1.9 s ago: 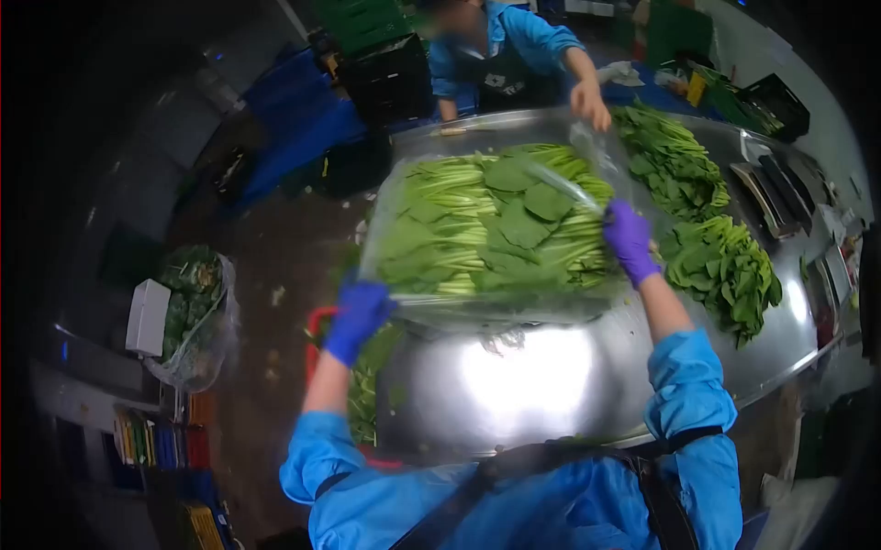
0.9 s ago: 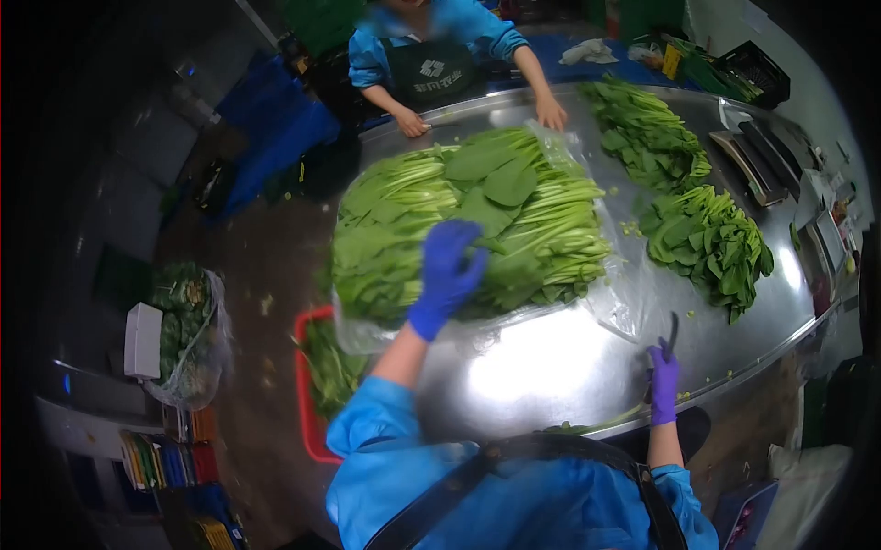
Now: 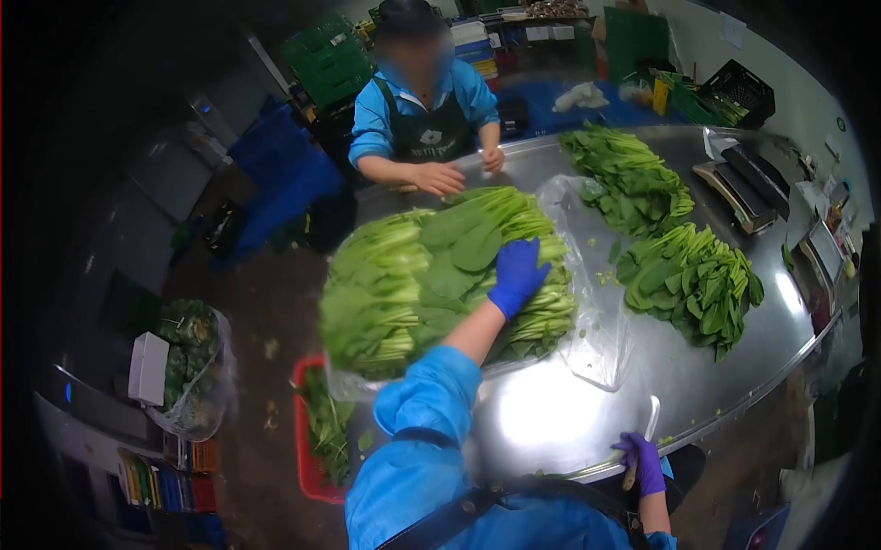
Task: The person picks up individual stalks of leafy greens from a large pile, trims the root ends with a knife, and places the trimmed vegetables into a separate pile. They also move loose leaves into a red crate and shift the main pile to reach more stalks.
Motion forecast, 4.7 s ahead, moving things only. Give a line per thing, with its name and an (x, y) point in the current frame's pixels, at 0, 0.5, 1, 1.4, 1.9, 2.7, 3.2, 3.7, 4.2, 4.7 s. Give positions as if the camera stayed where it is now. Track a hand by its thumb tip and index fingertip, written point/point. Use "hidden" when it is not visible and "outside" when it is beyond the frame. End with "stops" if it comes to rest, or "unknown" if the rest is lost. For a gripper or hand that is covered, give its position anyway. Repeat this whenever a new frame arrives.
curved knife: (644, 440) (647, 434) (645, 441) (649, 436) (618, 391) (584, 382) (592, 321) (604, 296) (639, 345) (653, 369)
leafy green stalk: hidden (513, 255) (531, 261) (519, 239) (532, 411) (515, 429) (490, 404) (488, 407) (530, 397) (518, 397)
leafy green stalk: hidden hidden hidden hidden (514, 317) (514, 317) (514, 317) (516, 331) (581, 377) (586, 384)
left hand: (548, 267)/(537, 241) (555, 258)/(551, 247) (554, 266)/(549, 248) (539, 213)/(531, 184) (554, 388)/(550, 376) (527, 398)/(535, 389) (437, 363)/(454, 351) (467, 365)/(468, 351) (574, 367)/(568, 353) (552, 369)/(547, 359)
right hand: (632, 435)/(622, 437) (635, 435)/(621, 440) (639, 438)/(625, 441) (637, 435)/(625, 440) (614, 404)/(608, 398) (580, 391)/(570, 374) (575, 335)/(576, 316) (578, 304)/(578, 299) (617, 349)/(617, 345) (646, 372)/(648, 365)

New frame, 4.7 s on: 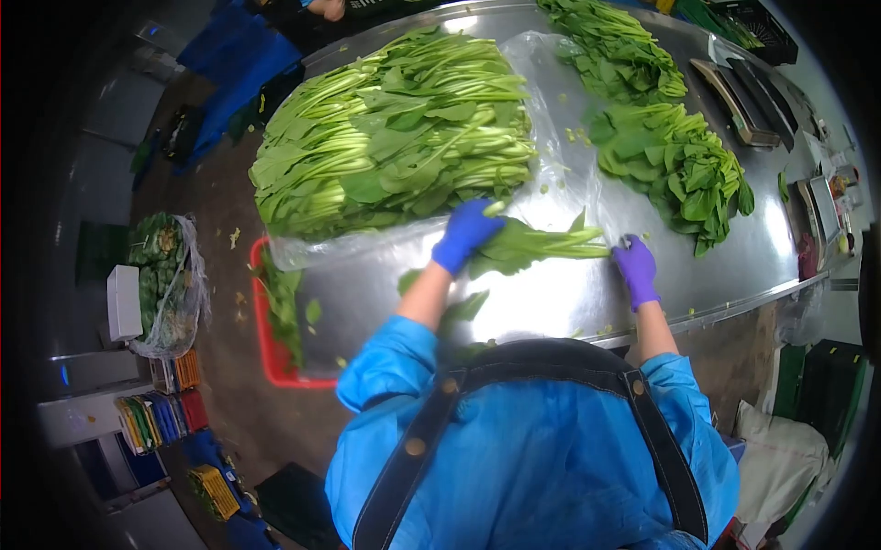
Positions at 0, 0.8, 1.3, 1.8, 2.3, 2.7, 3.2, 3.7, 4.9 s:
curved knife: (625, 245) (599, 227) (558, 226) (534, 239) (533, 227) (521, 211) (552, 188) (601, 261) (521, 247)
leafy green stalk: (465, 254) (464, 279) (485, 276) (464, 291) (455, 297) (458, 282) (374, 274) (390, 286) (476, 303)
leafy green stalk: (544, 245) (525, 260) (498, 314) (498, 314) (498, 314) (498, 314) (498, 314) (537, 288) (471, 317)
left hand: (505, 224)/(499, 212) (492, 244)/(489, 226) (526, 252)/(520, 229) (495, 266)/(491, 255) (484, 264)/(480, 253) (483, 254)/(479, 243) (437, 239)/(417, 198) (409, 238)/(392, 220) (503, 277)/(501, 263)
right hand: (616, 246)/(619, 239) (581, 236)/(581, 238) (563, 229)/(557, 209) (546, 244)/(527, 227) (521, 242)/(518, 229) (510, 230)/(510, 202) (513, 213)/(519, 201) (597, 266)/(593, 246) (534, 247)/(515, 224)

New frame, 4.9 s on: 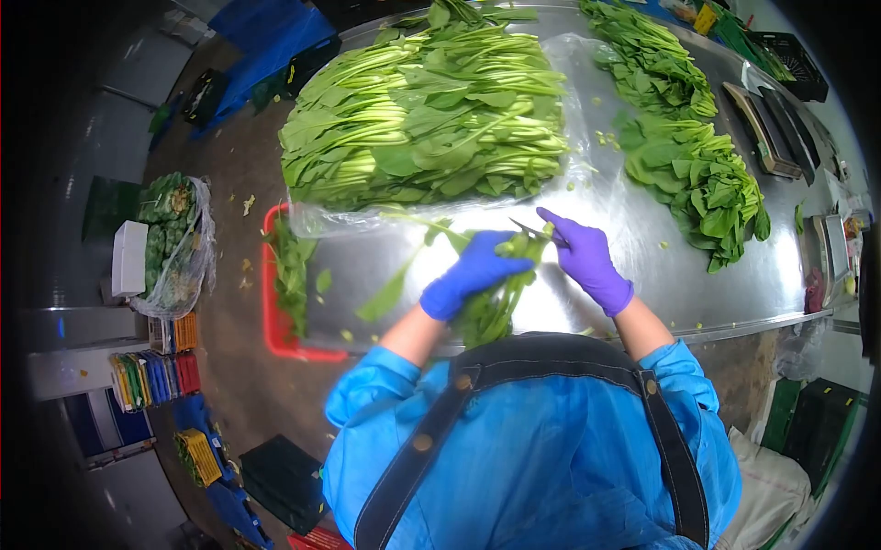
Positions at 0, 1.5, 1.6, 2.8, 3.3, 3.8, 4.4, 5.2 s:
curved knife: (548, 236) (518, 209) (524, 200) (542, 185) (526, 223) (654, 206) (747, 200) (641, 242)
leafy green stalk: (498, 286) (479, 251) (479, 250) (451, 240) (454, 221) (504, 222) (722, 196) (729, 223)
leafy green stalk: (507, 289) (489, 270) (487, 268) (459, 264) (462, 243) (527, 233) (730, 192) hidden
loose green leaves: hidden hidden hidden (466, 314) (466, 314) (466, 314) (508, 275) (481, 255)
left hand: (529, 263)/(527, 249) (490, 194)/(483, 184) (492, 196)/(485, 186) (419, 161)/(427, 154) (410, 155)/(413, 148) (484, 163)/(490, 158) (519, 214)/(535, 215) (531, 296)/(542, 276)
right hand: (560, 238)/(545, 213) (508, 225)/(511, 215) (510, 223)/(509, 216) (541, 200)/(537, 184) (521, 248)/(513, 232) (506, 240)/(515, 180) (724, 188)/(735, 182) (648, 255)/(646, 250)

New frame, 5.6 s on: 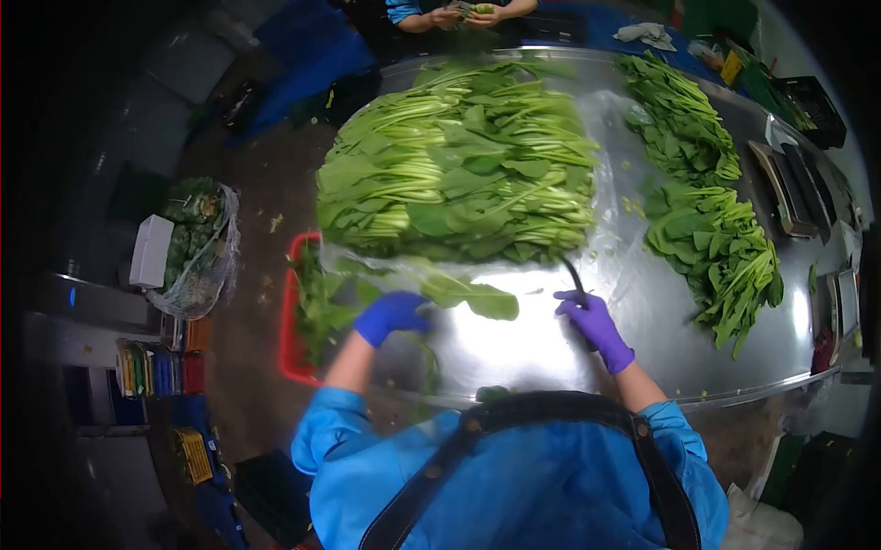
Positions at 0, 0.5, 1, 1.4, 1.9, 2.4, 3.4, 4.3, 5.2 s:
curved knife: (578, 289) (617, 298) (588, 295) (588, 303) (581, 308) (576, 308) (575, 314) (503, 138) (586, 285)
loose green leaves: (447, 296) (465, 296) (465, 296) (465, 296) (465, 296) (465, 296) (465, 296) (465, 296) hidden
large handful of leafy greens: hidden (390, 188) (384, 181) (388, 174) (387, 170) (390, 172) (385, 306) (382, 339) (460, 307)
long leafy green stalk: hidden hidden hidden hidden hidden hidden (439, 223) (421, 126) (532, 214)
left hand: (431, 323)/(435, 299) (514, 161)/(501, 134) (396, 196)/(396, 146) (407, 184)/(420, 134) (406, 182)/(422, 128) (410, 189)/(421, 140) (392, 324)/(369, 278) (408, 341)/(392, 304) (527, 361)/(538, 341)
right hand: (566, 307)/(559, 298) (600, 304)/(593, 301) (576, 306)/(570, 302) (572, 313)/(568, 311) (568, 318)/(563, 315) (567, 321)/(561, 317) (564, 324)/(559, 320) (482, 159)/(470, 134) (568, 295)/(564, 291)

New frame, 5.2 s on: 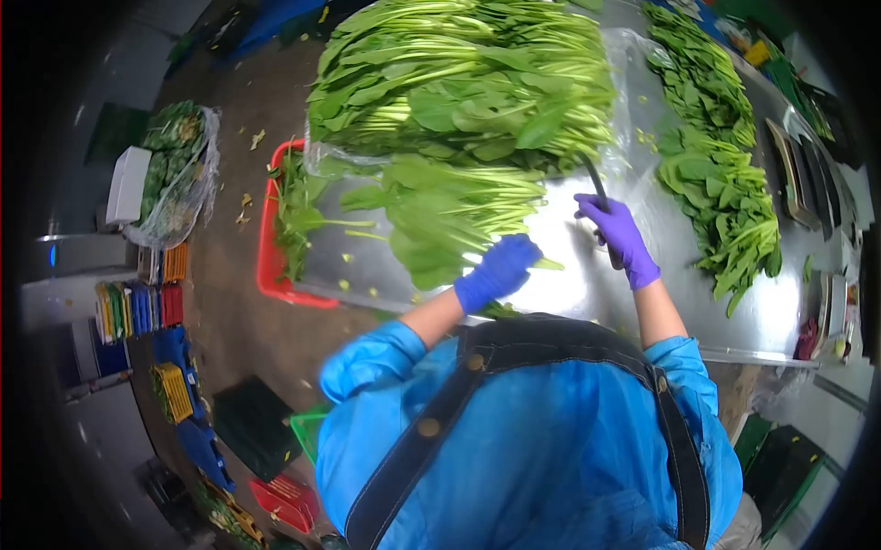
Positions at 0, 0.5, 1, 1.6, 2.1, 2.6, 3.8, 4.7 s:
curved knife: (602, 199) (588, 240) (579, 235) (584, 240) (614, 237) (636, 239) (588, 230) (628, 229)
small bunch of leafy stalks: (509, 264) (526, 260) (516, 260) (525, 263) (534, 262) (527, 260) (513, 261) (527, 263)
left hand: (528, 274)/(541, 253) (567, 254)/(567, 237) (554, 250)/(552, 234) (565, 248)/(565, 236) (576, 253)/(580, 223) (577, 236)/(588, 190) (562, 249)/(564, 229) (598, 250)/(604, 215)
right hand: (582, 206)/(576, 202) (588, 258)/(586, 232) (584, 256)/(577, 229) (584, 256)/(579, 232) (591, 242)/(586, 227) (615, 241)/(615, 229) (592, 244)/(584, 221) (597, 234)/(597, 242)

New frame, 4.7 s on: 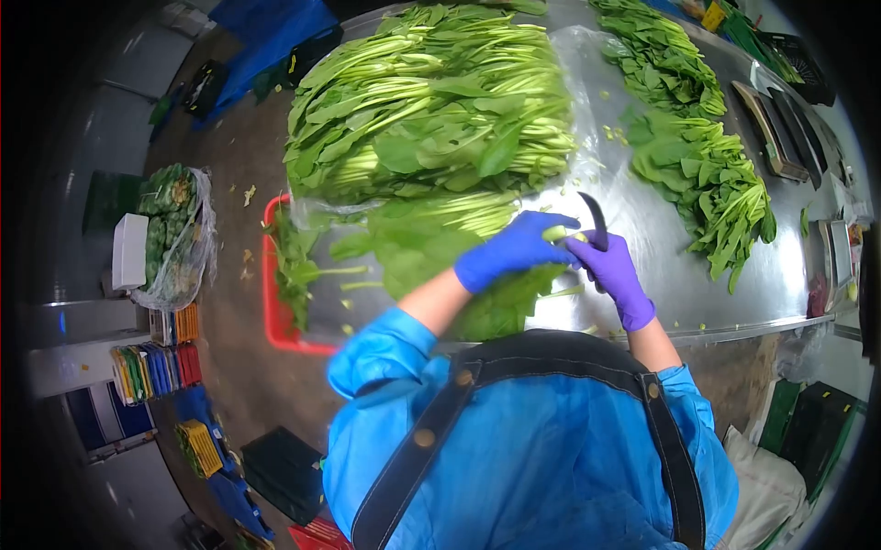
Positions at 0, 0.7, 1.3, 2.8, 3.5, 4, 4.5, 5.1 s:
curved knife: (600, 234) (536, 234) (549, 243) (600, 225) (549, 248) (542, 226) (542, 229) (598, 222)
small bunch of leafy stalks: (507, 286) (452, 270) (457, 268) (510, 280) (461, 265) (477, 268) (492, 269) (408, 205)
left hand: (573, 261)/(576, 224) (495, 241)/(494, 230) (506, 245)/(502, 228) (561, 257)/(556, 234) (498, 226)/(493, 219) (512, 240)/(504, 224) (523, 250)/(516, 230) (353, 141)/(357, 123)
right hand: (569, 245)/(572, 253) (535, 247)/(533, 231) (544, 247)/(541, 227) (571, 231)/(576, 237) (536, 258)/(534, 263) (531, 239)/(525, 228) (546, 244)/(536, 214) (601, 241)/(599, 243)

